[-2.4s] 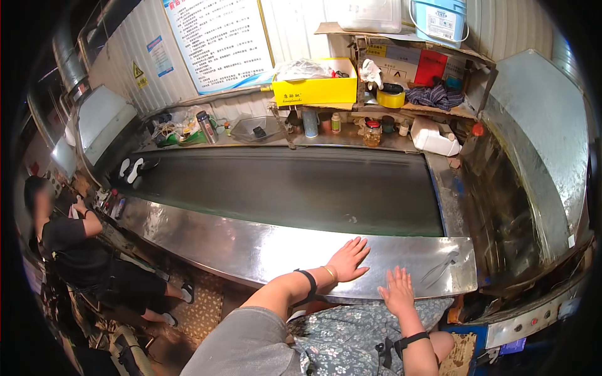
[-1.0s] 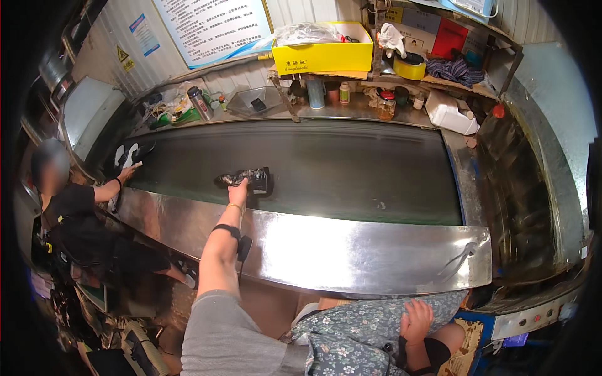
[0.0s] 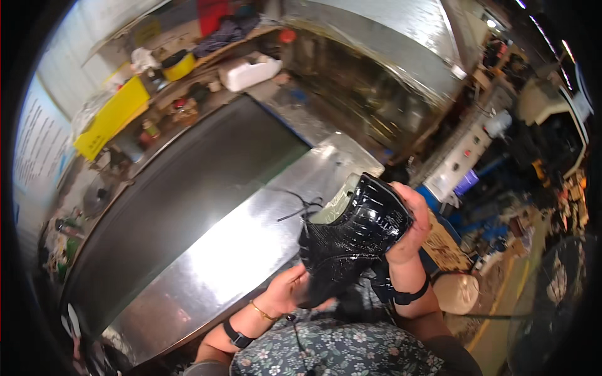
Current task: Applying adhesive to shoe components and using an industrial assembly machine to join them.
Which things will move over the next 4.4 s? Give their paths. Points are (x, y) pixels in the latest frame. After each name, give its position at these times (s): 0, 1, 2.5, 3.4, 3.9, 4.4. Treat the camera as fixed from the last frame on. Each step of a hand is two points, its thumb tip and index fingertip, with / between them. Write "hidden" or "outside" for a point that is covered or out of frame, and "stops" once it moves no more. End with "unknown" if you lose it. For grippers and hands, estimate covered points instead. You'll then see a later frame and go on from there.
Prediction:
black glossy shoe with white insole: (350, 235) (412, 285) (352, 269) (371, 270) (365, 270) (351, 269)
left hand: (282, 257)/(315, 262) (411, 283)/(416, 247) (331, 229)/(319, 234) (346, 209)/(344, 219) (335, 210)/(349, 223) (321, 216)/(330, 221)
right hand: (388, 228)/(382, 187) (406, 297)/(412, 277) (336, 252)/(349, 240) (356, 238)/(346, 240) (372, 245)/(359, 244) (348, 226)/(347, 223)

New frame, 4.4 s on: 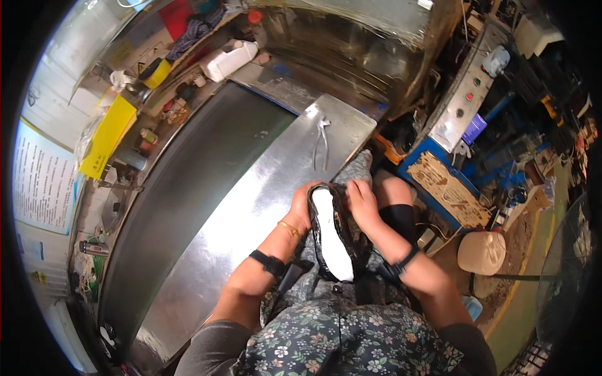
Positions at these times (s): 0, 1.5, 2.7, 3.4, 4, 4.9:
black glossy shoe with white insole: (332, 233) (549, 135) (358, 236) (337, 218) (341, 216) (444, 167)
left hand: (316, 183)/(325, 187) (363, 222)/(366, 216) (358, 171)/(367, 182) (316, 166)/(328, 169) (337, 181)/(326, 191) (352, 202)/(352, 189)
right hand: (342, 188)/(344, 186) (543, 155)/(551, 143) (359, 217)/(366, 189) (329, 228)/(344, 187) (342, 205)/(357, 194) (450, 211)/(463, 179)

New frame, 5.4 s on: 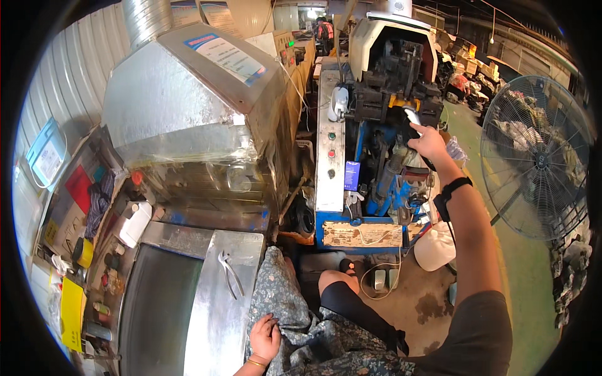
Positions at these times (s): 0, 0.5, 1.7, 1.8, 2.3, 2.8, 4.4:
black glossy shoe with white insole: (412, 124) (408, 130) (405, 107) (406, 108) (407, 108) (405, 108) (407, 130)
right hand: (412, 143)/(412, 124) (400, 157)/(404, 135) (398, 123)/(401, 108) (399, 123)/(402, 108) (399, 125)/(403, 109) (397, 116)/(409, 98) (400, 165)/(411, 141)

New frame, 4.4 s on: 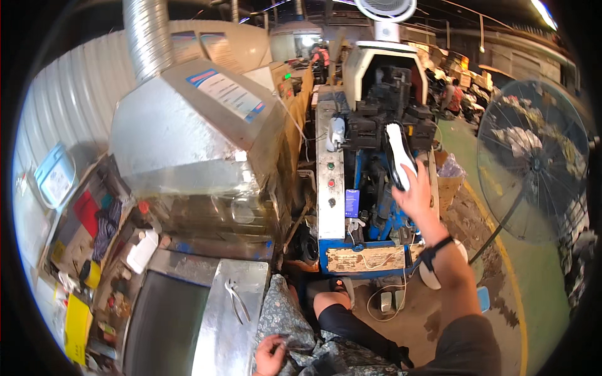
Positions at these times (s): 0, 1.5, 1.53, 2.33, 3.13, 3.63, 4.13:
black glossy shoe with white insole: (400, 156) outside outside (297, 348) (302, 354) (301, 349) (275, 349)
left hand: (283, 345)/(283, 341) outside outside (273, 311)/(290, 313) (285, 334)/(277, 324) (284, 328)/(280, 320) (261, 333)/(255, 337)
right hand: (395, 190)/(405, 166) (260, 328)/(256, 325) (257, 326)/(253, 323) (288, 335)/(280, 315) (298, 331)/(301, 345) (297, 344)/(297, 330) (272, 340)/(284, 324)

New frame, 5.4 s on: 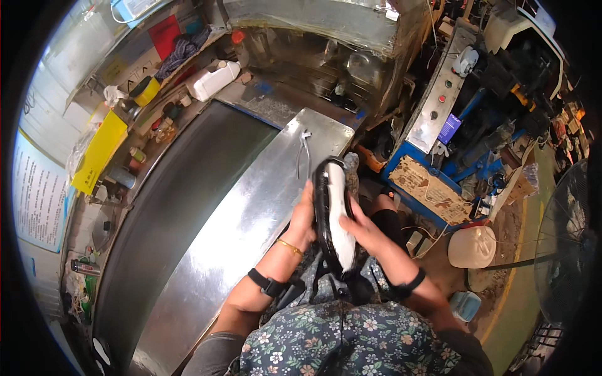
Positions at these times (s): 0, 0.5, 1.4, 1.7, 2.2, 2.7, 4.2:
black glossy shoe with white insole: (336, 216) (345, 225) (380, 184) (354, 201) (340, 255) stops
metal lasting pliers: (304, 153) (304, 153) (304, 153) (304, 153) (305, 144) (362, 234) (354, 268)
left hand: (309, 181)/(331, 185) (322, 206)/(322, 199) (367, 244)/(361, 201) (346, 231)/(344, 209) (330, 272)/(323, 254) (334, 268)/(330, 240) (339, 244)/(332, 237)
right hand: (338, 212)/(340, 187) (362, 215)/(339, 213) (379, 201)/(400, 177) (377, 200)/(390, 179) (293, 172)/(302, 165) (378, 252)/(379, 257) (367, 285)/(372, 280)

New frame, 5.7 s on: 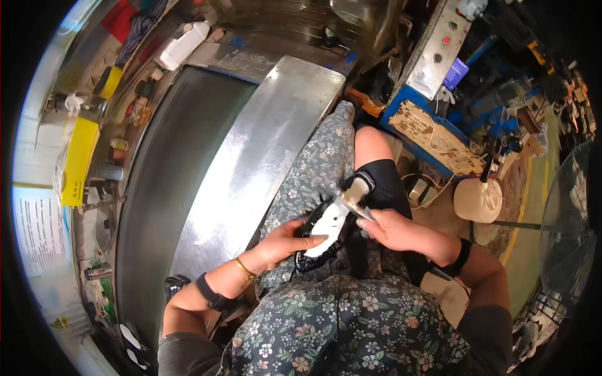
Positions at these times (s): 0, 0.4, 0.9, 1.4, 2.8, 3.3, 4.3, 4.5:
black glossy shoe with white insole: (331, 224) (328, 222) (248, 230) (269, 137) (548, 85) (545, 67) (550, 70) (550, 70)
metal lasting pliers: (357, 209) (330, 210) (298, 97) hidden (278, 112) stops
black glossy shoe with white insole: (176, 285) (176, 285) (176, 285) (176, 285) hidden hidden hidden (198, 273)
left hand: (325, 241)/(324, 226) (331, 246)/(330, 220) (264, 243)/(258, 204) (314, 229)/(309, 191) (331, 234)/(339, 216) (331, 224)/(331, 206) (177, 277)/(169, 276) (182, 265)/(174, 272)
right hand: (361, 220)/(374, 228) (354, 218)/(372, 228) (309, 109)/(308, 98) (326, 120)/(304, 129) (521, 97)/(533, 84) (523, 75)/(532, 63) (409, 145)/(410, 138) (348, 154)/(346, 148)

